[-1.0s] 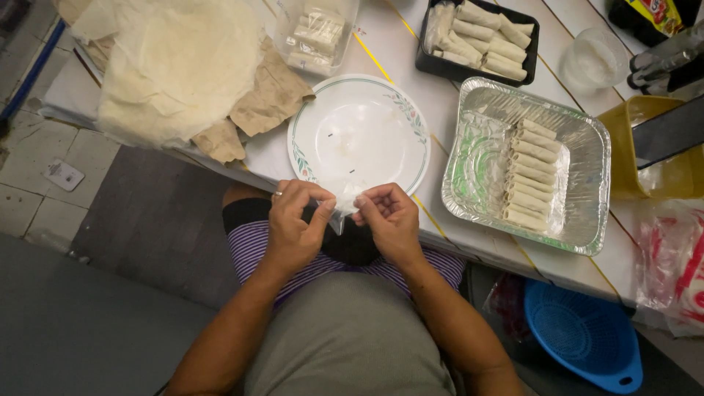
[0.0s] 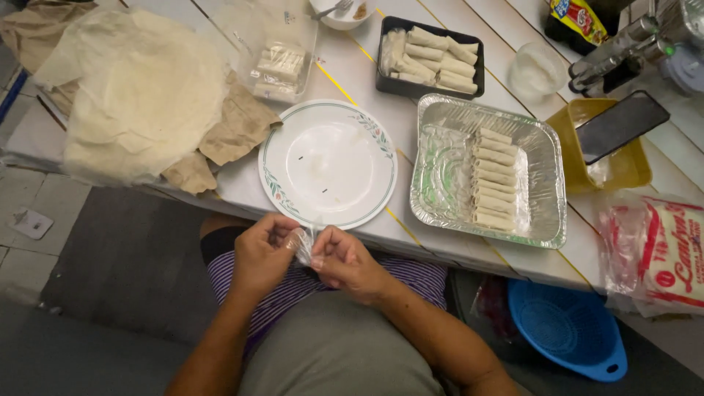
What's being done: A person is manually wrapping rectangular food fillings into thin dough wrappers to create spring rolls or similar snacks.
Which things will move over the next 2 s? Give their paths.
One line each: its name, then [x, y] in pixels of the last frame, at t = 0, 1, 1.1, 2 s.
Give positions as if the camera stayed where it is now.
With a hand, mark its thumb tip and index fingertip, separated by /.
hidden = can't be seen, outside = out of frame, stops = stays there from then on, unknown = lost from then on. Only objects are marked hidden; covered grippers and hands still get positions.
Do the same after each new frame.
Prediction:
small piece of clear plastic: [303, 244] [307, 223] [308, 224] [320, 226]
left hand: [298, 235]/[297, 229] [322, 258]/[312, 247] [314, 250]/[306, 244] [323, 242]/[318, 244]
right hand: [312, 262]/[316, 252] [303, 207]/[315, 196] [299, 205]/[311, 199] [317, 209]/[326, 208]

